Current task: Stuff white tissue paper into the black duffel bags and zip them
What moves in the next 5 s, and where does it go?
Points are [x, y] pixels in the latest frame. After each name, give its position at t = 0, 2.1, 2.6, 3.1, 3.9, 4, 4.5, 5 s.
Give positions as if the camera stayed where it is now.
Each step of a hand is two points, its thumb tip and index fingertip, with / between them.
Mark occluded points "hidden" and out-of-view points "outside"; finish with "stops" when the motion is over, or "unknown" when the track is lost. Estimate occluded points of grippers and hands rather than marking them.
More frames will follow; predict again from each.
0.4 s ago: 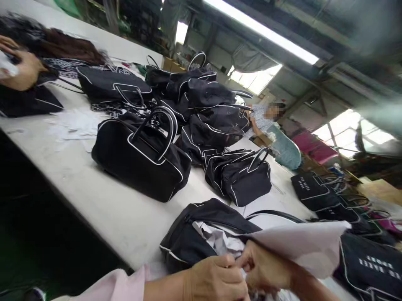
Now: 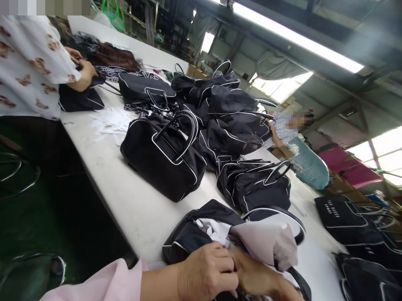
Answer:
black duffel bag with white piping: [229, 255] [225, 244] [221, 238] [219, 244] [235, 274] [239, 284] [241, 282] [263, 274]
white tissue paper: [258, 241] [226, 243] hidden hidden [253, 268] [265, 271] [264, 280] [265, 269]
left hand: [241, 293]/[232, 286] [199, 216]/[200, 211] [198, 223]/[201, 213] [194, 222]/[196, 215] [208, 246]/[206, 243] [212, 236]/[209, 233] [210, 248]/[208, 250] unknown
right hand: [225, 279]/[207, 273] [232, 233]/[230, 243] unknown

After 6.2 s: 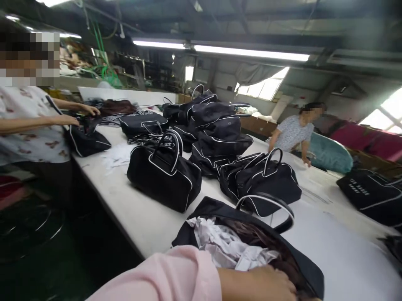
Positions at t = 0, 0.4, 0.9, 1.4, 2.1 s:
black duffel bag with white piping: [245, 255] [219, 238] [215, 232] [221, 234] [229, 241]
white tissue paper: [232, 249] [228, 236] [238, 225] [242, 234] [251, 242]
left hand: outside [192, 207]/[197, 209] [189, 213]/[192, 207] [194, 214]/[192, 210] [192, 216]/[193, 216]

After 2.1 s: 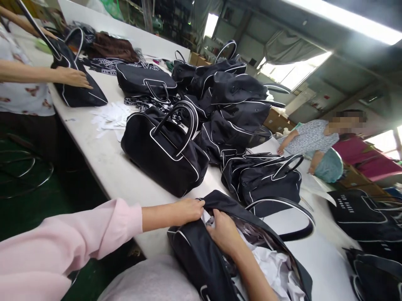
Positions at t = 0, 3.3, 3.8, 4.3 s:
black duffel bag with white piping: [236, 255] [272, 290] [293, 269] outside
white tissue paper: [261, 261] [285, 277] stops
right hand: [211, 223]/[211, 215] outside outside outside

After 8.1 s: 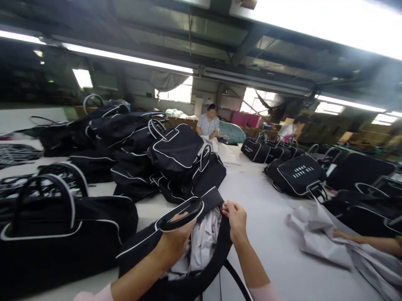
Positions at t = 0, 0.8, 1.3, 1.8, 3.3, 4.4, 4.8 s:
black duffel bag with white piping: [179, 247] [168, 252] [161, 245] [163, 253] [150, 270] [146, 250] [154, 246]
white tissue paper: [201, 242] [190, 226] hidden hidden [171, 268] [165, 233] [180, 231]
left hand: [184, 229]/[198, 218] [110, 299]/[112, 281] outside/[107, 278] outside/[108, 267] [129, 261]/[125, 245] [137, 250]/[147, 248] [143, 221]/[151, 219]
right hand: [228, 200]/[226, 204] [138, 265]/[146, 260] unknown

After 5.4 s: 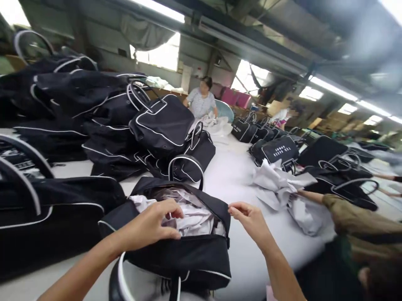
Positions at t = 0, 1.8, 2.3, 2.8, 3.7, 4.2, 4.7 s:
black duffel bag with white piping: [173, 234] [169, 229] [168, 233] [148, 235] [122, 236] [115, 236] [134, 251]
left hand: [179, 232]/[181, 220] [109, 212]/[105, 222] [106, 215]/[92, 231] [131, 217]/[129, 229] [111, 222]/[107, 214] [115, 231]/[116, 225] [133, 251]/[130, 236]
right hand: [229, 208]/[227, 209] [189, 211]/[188, 209] [124, 229]/[106, 235] [128, 228]/[129, 234] [120, 218]/[118, 221] unknown

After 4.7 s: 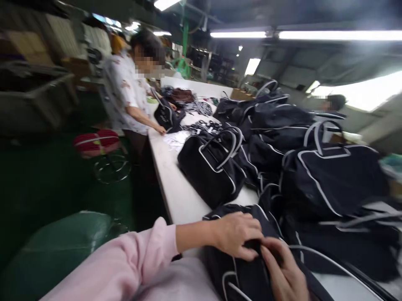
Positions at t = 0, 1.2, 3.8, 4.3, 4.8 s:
black duffel bag with white piping: [258, 259] [271, 293] [264, 295] outside outside
left hand: [257, 259]/[261, 245] [242, 234]/[242, 227] unknown

